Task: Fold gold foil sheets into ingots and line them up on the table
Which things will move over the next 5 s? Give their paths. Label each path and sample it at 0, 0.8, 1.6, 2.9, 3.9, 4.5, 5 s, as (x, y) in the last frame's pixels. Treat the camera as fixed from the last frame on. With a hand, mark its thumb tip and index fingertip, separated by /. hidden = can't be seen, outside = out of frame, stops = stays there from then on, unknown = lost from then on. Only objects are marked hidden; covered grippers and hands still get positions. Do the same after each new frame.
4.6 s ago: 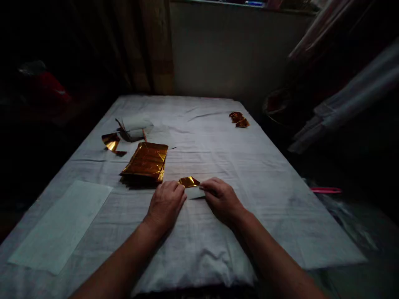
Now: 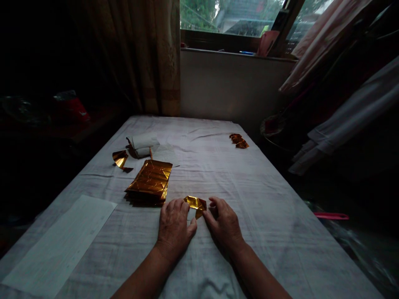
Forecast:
left hand: (190, 217)/(190, 210) (190, 217)/(190, 212) (178, 213)/(184, 204) (183, 212)/(183, 215) (183, 204)/(181, 206) (186, 207)/(191, 200) (188, 219)/(190, 202)
right hand: (208, 210)/(209, 200) (203, 216)/(198, 209) (200, 220)/(196, 211) (202, 213)/(197, 210) (199, 206)/(194, 197) (195, 217)/(196, 197) (194, 218)/(196, 197)

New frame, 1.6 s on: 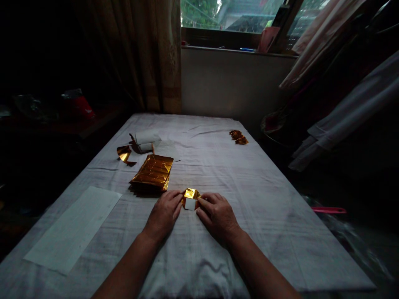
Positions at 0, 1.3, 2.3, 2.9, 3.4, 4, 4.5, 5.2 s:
left hand: (179, 203)/(184, 195) (184, 202)/(183, 204) (183, 195)/(182, 197) (186, 198)/(191, 191) (188, 208)/(190, 194) (181, 203)/(183, 202) (184, 196)/(185, 201) (191, 211)/(194, 198)
right hand: (199, 209)/(195, 202) (201, 203)/(196, 200) (198, 197)/(194, 189) (195, 207)/(195, 189) (194, 208)/(196, 189) (198, 206)/(194, 194) (201, 196)/(199, 200) (198, 208)/(193, 194)

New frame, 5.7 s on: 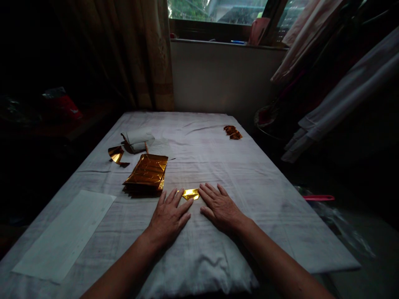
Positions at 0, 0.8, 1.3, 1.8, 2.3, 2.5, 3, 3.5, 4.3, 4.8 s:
folded gold foil ingot: (190, 194) (192, 194) (190, 194) (191, 194) (189, 194) (190, 194) (190, 188) (190, 163) stops
left hand: (189, 213)/(193, 201) (191, 205)/(194, 201) (187, 213)/(186, 195) (194, 212)/(191, 194) (185, 206)/(184, 197) (185, 197)/(182, 193) (185, 191)/(183, 187) (183, 164)/(184, 163) stops

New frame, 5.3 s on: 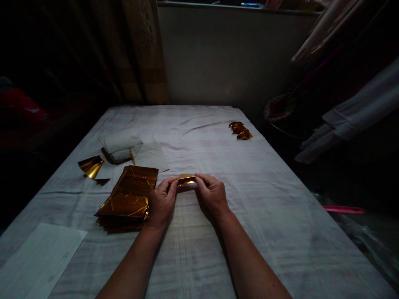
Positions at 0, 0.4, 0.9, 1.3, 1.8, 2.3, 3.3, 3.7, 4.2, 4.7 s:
folded gold foil ingot: (186, 180) (186, 181) (187, 181) (183, 183) (185, 185) (186, 184) (194, 171) (240, 147) (245, 142) (245, 140)
left hand: (176, 181)/(179, 180) (175, 181)/(178, 181) (176, 182)/(179, 184) (173, 181)/(176, 187) (173, 181)/(176, 189) (174, 181)/(177, 189) (178, 183)/(176, 176) (178, 183)/(179, 180) stops
right hand: (197, 179)/(192, 177) (197, 180)/(190, 179) (197, 180)/(189, 180) (195, 181)/(189, 183) (196, 182)/(189, 184) (197, 180)/(192, 188) (208, 176)/(204, 176) (251, 153)/(248, 154) (255, 145)/(254, 146) (253, 142)/(254, 143)

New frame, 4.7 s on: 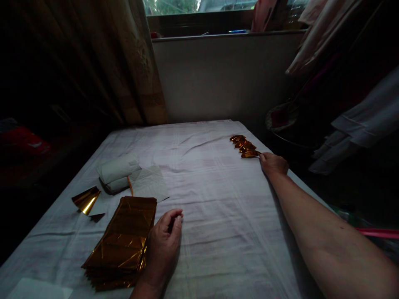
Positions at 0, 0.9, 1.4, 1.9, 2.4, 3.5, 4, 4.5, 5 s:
gold foil sheet with white backing: (123, 232) (123, 232) (123, 232) (128, 232) (130, 239) (160, 292) (199, 262) (198, 265) (198, 257)
left hand: (179, 217)/(181, 214) (179, 218)/(184, 213) (185, 263)/(195, 253) (127, 273)/(130, 256) (126, 284)/(134, 269) outside outside/(182, 273) (184, 293)/(190, 263) (174, 296)/(177, 257)
right hand: (259, 157)/(260, 157) (234, 187)/(232, 179) (219, 215)/(212, 208) (220, 217)/(213, 211) (220, 217)/(213, 213) (180, 282)/(173, 270) (221, 240)/(216, 220) (228, 286)/(209, 262) (222, 271)/(212, 265)

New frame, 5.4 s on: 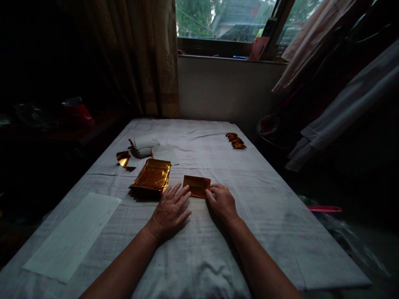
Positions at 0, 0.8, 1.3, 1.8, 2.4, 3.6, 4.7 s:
gold foil sheet with white backing: (196, 187) (196, 187) (195, 187) (196, 187) (196, 187) (198, 191) (187, 182)
left hand: (188, 210)/(192, 194) (194, 213)/(193, 195) (196, 211)/(193, 196) (195, 211)/(196, 197) (186, 193)/(182, 189) (197, 202)/(195, 191) (182, 187)/(183, 183)
right hand: (207, 189)/(205, 194) (194, 208)/(191, 194) (206, 211)/(204, 195) (205, 211)/(204, 195) (206, 208)/(204, 194) (210, 204)/(210, 193) (202, 200)/(201, 191)

